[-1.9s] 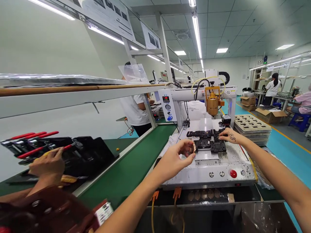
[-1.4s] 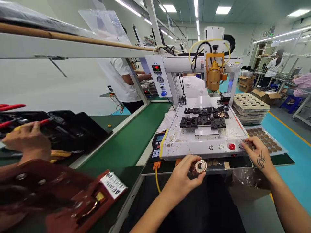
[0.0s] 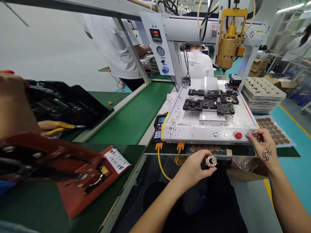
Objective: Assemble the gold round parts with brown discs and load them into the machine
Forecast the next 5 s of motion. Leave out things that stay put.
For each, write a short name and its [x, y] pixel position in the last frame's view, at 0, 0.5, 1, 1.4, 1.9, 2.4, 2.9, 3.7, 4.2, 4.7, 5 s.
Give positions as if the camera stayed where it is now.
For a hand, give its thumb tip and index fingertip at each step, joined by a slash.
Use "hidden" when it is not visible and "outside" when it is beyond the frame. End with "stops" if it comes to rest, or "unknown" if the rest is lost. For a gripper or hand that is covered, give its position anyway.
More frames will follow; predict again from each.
gold round part: [211, 161] [213, 164] [213, 167] [212, 166] [215, 155] [208, 160] [202, 172] [203, 178] stops
brown disc: hidden hidden hidden [218, 160] [234, 160] [227, 160] [216, 170] [204, 179] [206, 180] [206, 180] [204, 178]
left hand: [213, 168]/[213, 158] [214, 173]/[215, 163] [214, 174]/[215, 165] [213, 175]/[214, 166] [216, 160]/[217, 153] [214, 167]/[209, 156] [199, 171]/[204, 163] [200, 181]/[206, 168] [202, 181]/[208, 169] [206, 184]/[208, 169] [204, 184]/[204, 165]
right hand: [249, 134]/[253, 134] [228, 156]/[223, 156] [219, 158]/[213, 153] [221, 166]/[215, 165] [237, 161]/[234, 158] [228, 157]/[228, 160] [217, 166]/[221, 174] [207, 176]/[212, 182] [207, 177]/[213, 183] [207, 176]/[212, 183] [206, 179]/[205, 177]

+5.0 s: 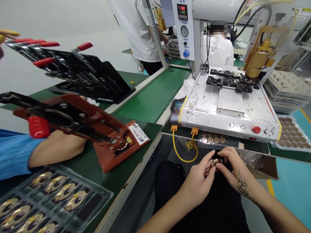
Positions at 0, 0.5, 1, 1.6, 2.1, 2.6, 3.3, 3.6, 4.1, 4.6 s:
gold round part: [216, 162] [211, 158] [209, 161] [203, 163] [187, 156] [163, 150] [119, 144] [108, 150] [104, 157] [104, 157]
gold round part: [122, 148] [122, 148] [122, 148] [122, 148] [122, 148] [122, 148] [110, 150] [46, 179] hidden hidden
brown disc: [216, 162] [212, 158] [209, 161] [205, 161] [191, 151] [171, 145] hidden hidden hidden hidden
red-handled press lever: [38, 126] [38, 126] [38, 126] [38, 126] [13, 132] outside outside outside outside outside
left hand: [216, 167]/[217, 151] [213, 163]/[212, 160] [211, 161]/[208, 163] [203, 166]/[200, 161] [56, 122]/[31, 153] outside [123, 151]/[121, 148] [75, 172]/[80, 165] unknown
right hand: [218, 164]/[218, 161] [214, 157]/[213, 157] [210, 170]/[208, 151] [207, 168]/[200, 155] [193, 159]/[189, 146] [167, 150]/[167, 140] [128, 143]/[132, 139] [122, 148]/[119, 143] [95, 109]/[114, 118] outside

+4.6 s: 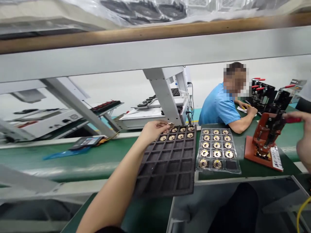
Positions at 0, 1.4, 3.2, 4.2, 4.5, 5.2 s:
gold round part: [170, 126] [191, 146] hidden hidden hidden hidden
gold round part: [217, 164] [238, 161] hidden hidden hidden hidden
red-handled press lever: [292, 119] [279, 126] stops
left hand: [173, 127]/[169, 126] [239, 164]/[239, 167] unknown
right hand: [309, 120]/[287, 115] outside/[306, 227] unknown

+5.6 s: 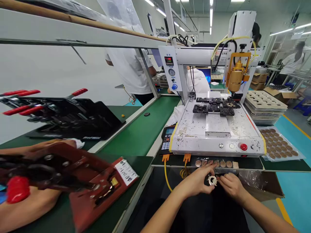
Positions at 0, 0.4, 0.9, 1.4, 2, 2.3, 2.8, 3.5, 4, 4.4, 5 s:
gold round part: [212, 181] [214, 168] [205, 178] [200, 185] [199, 188] [200, 189] [202, 189] [203, 188] [199, 188] [198, 191] [189, 198]
brown disc: hidden [220, 172] [219, 173] [214, 178] [215, 189] [212, 187] [205, 190] [205, 186] [201, 186] [200, 189] [193, 192]
left hand: [212, 191]/[216, 181] [214, 175]/[215, 168] [211, 184]/[205, 172] [201, 186]/[203, 174] [197, 188]/[203, 177] [199, 190]/[204, 177] [200, 192]/[205, 177] [204, 194]/[205, 177] [202, 191]/[202, 185] [202, 194]/[202, 189] [190, 195]/[189, 182]
right hand: [222, 183]/[215, 182] [228, 173]/[224, 173] [219, 171]/[216, 168] [215, 175]/[216, 178] [214, 182]/[220, 191] [213, 181]/[219, 190] [207, 184]/[211, 191] [208, 188]/[207, 186] [201, 186]/[204, 187] [200, 189]/[202, 191] [199, 196]/[189, 188]

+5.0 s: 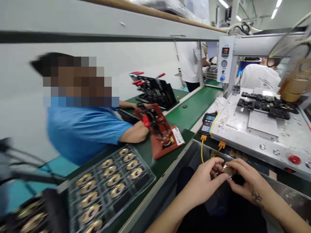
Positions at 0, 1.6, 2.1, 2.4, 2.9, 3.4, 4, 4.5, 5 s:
gold round part: [167, 143] [154, 145] [73, 169] [31, 199] [30, 209] [52, 220] outside outside outside
gold round part: [227, 171] [177, 138] [165, 142] stops
brown disc: hidden hidden [95, 162] [76, 183] [87, 185] [120, 185] hidden hidden hidden
red-handled press lever: [146, 120] [146, 120] [146, 120] [146, 120] [139, 120] [146, 120] stops
left hand: [225, 170]/[225, 161] [162, 147]/[161, 146] [100, 167]/[105, 156] [78, 182]/[90, 168] [91, 189]/[100, 172] [116, 196]/[128, 172] outside outside [94, 223]/[91, 229]
right hand: [230, 177]/[224, 165] [174, 143]/[175, 139] [160, 147]/[162, 142] [156, 100]/[161, 113] [140, 126]/[131, 128] [133, 173]/[131, 175] [175, 185]/[175, 180] [185, 186]/[185, 181] [195, 180]/[195, 179]

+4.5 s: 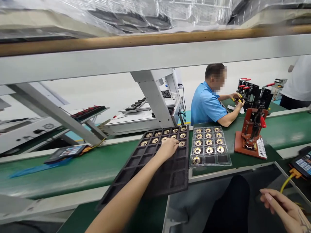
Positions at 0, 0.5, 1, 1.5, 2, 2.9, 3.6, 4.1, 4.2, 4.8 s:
gold round part: [196, 160] [204, 157] outside hidden hidden hidden hidden hidden hidden hidden
left hand: [183, 145]/[183, 147] [207, 156]/[205, 158] outside unknown
right hand: [265, 196]/[260, 191] [280, 204]/[270, 200] outside unknown

